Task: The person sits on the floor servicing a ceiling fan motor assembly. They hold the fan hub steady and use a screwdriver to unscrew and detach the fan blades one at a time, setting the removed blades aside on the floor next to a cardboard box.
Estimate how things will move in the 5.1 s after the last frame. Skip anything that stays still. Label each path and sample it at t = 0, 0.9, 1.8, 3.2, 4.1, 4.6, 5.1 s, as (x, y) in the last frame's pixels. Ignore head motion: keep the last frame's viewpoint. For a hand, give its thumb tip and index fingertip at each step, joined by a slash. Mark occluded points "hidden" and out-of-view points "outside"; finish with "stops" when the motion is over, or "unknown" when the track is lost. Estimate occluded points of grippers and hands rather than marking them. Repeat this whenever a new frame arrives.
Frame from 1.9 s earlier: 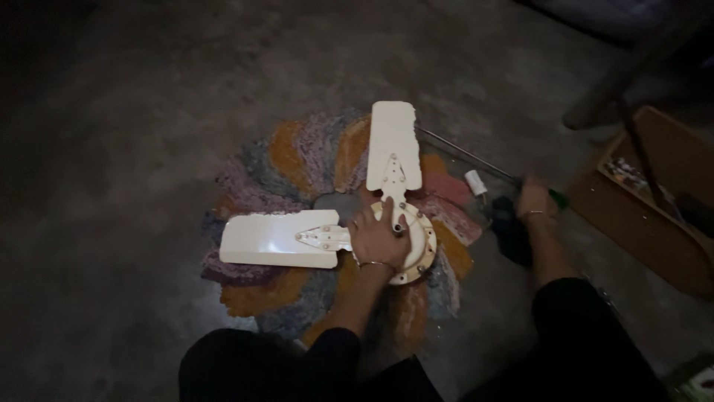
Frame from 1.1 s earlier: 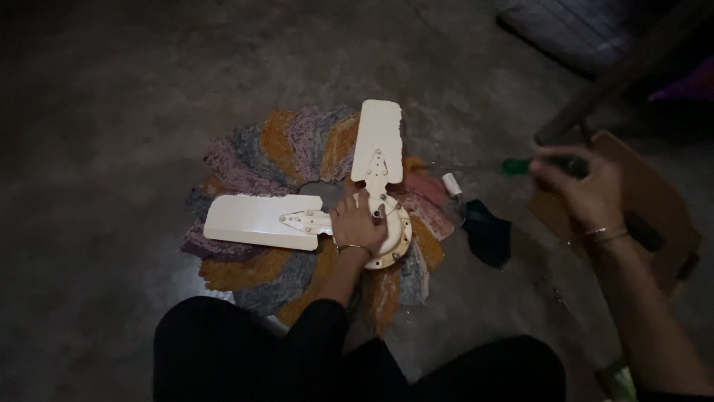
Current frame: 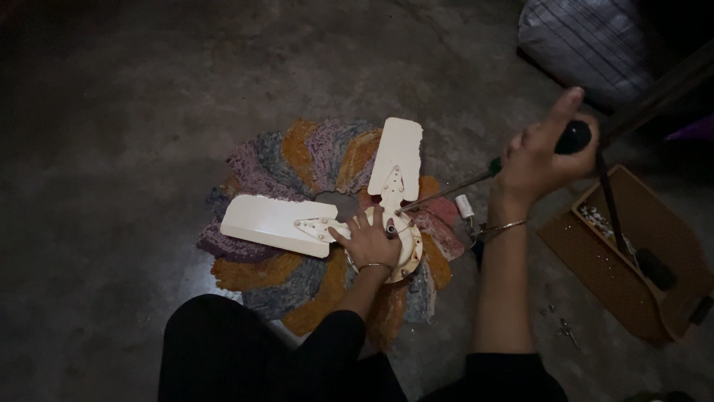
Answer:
long green-handled screwdriver: (486, 174) (480, 145) (463, 138) (469, 129) (449, 121) (420, 141) (471, 139)
right hand: (573, 95)/(548, 127) (547, 48)/(533, 98) (540, 41)/(518, 52) (541, 42)/(518, 56) (487, 20)/(472, 54) (456, 7)/(436, 33) (556, 50)/(517, 81)

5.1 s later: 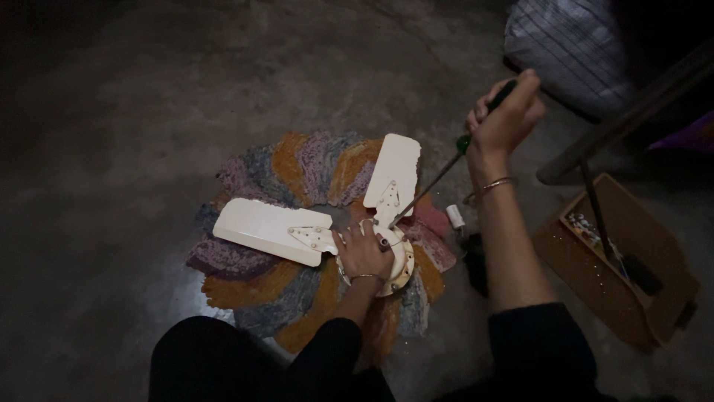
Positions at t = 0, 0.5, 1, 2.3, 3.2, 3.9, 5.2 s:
long green-handled screwdriver: (457, 155) (464, 157) (463, 157) (445, 149) (439, 138) (412, 133) (455, 144)
right hand: (536, 71)/(499, 99) (548, 78)/(514, 103) (548, 75)/(510, 107) (507, 56)/(481, 69) (491, 44)/(467, 62) (433, 36)/(417, 62) (524, 61)/(495, 78)

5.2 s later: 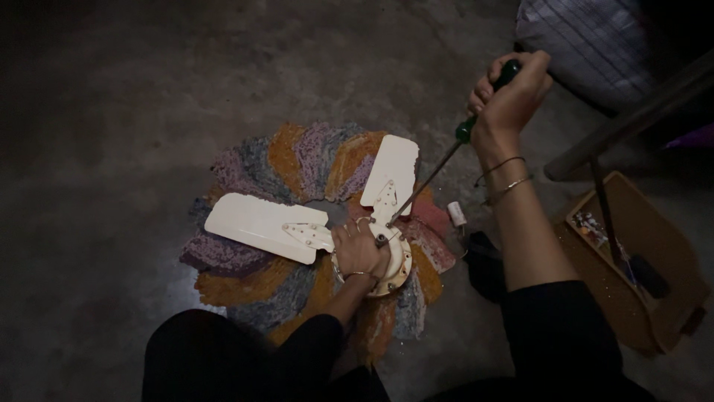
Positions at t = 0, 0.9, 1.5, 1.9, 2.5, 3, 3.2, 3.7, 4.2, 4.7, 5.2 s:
long green-handled screwdriver: (456, 145) (446, 143) (455, 144) (459, 143) (456, 143) (447, 144) (440, 143) (424, 156) (415, 137) (440, 152) (415, 138)
right hand: (537, 54)/(503, 73) (518, 47)/(483, 71) (546, 49)/(503, 72) (543, 47)/(505, 72) (544, 47)/(505, 76) (523, 47)/(488, 67) (508, 46)/(470, 80) (494, 40)/(458, 68) (457, 23)/(431, 57) (523, 47)/(486, 71) (452, 31)/(426, 80)

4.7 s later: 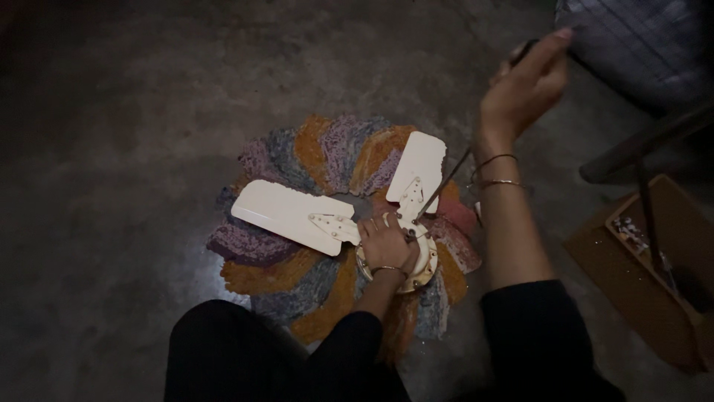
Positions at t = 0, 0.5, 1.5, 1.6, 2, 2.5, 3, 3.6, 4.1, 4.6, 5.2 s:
long green-handled screwdriver: (472, 146) (447, 131) (502, 136) (512, 137) (492, 140) (484, 126) (459, 122) (451, 126) (473, 136) (497, 126) (494, 132)
right hand: (569, 37)/(525, 62) (492, 20)/(461, 71) (606, 45)/(554, 87) (634, 64)/(566, 82) (574, 29)/(537, 92) (575, 29)/(524, 60) (510, 15)/(490, 37) (519, 6)/(492, 27) (561, 40)/(521, 59) (584, 31)/(561, 44) (556, 25)/(555, 46)

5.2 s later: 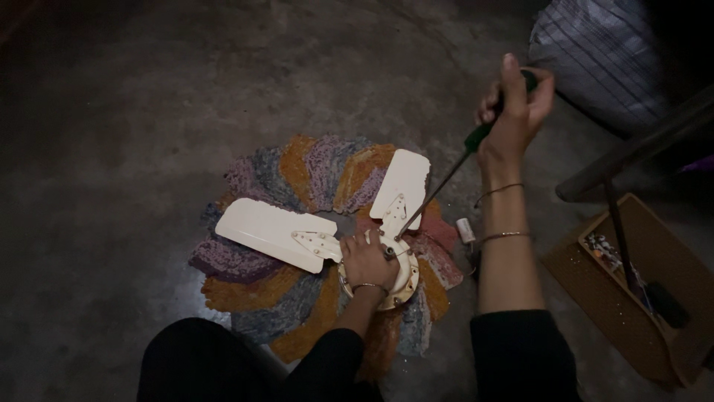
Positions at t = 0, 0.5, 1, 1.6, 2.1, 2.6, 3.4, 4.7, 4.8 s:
long green-handled screwdriver: (466, 154) (471, 159) (474, 163) (459, 165) (455, 166) (460, 160) (444, 157) (464, 164) (464, 163)
right hand: (516, 59)/(517, 76) (539, 80)/(532, 76) (577, 94)/(554, 89) (531, 86)/(527, 80) (531, 107)/(527, 92) (527, 96)/(528, 72) (471, 85)/(493, 72) (528, 89)/(530, 89) (531, 83)/(524, 84)

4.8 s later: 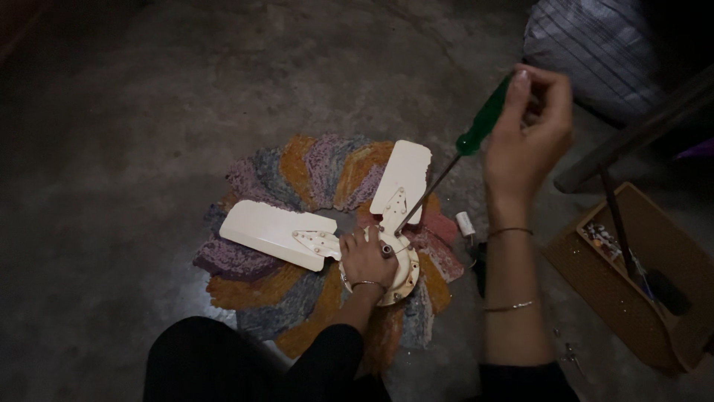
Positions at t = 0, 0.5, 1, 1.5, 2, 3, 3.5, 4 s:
long green-handled screwdriver: (459, 156) (453, 154) (461, 167) (473, 176) (471, 177) (507, 304) (460, 286) (447, 251)
right hand: (520, 75)/(514, 76) (507, 79)/(507, 76) (520, 90)/(528, 81) (520, 102)/(541, 92) (528, 116)/(550, 101) (533, 339)/(542, 344) (496, 335)/(504, 334) (401, 239)/(389, 228)

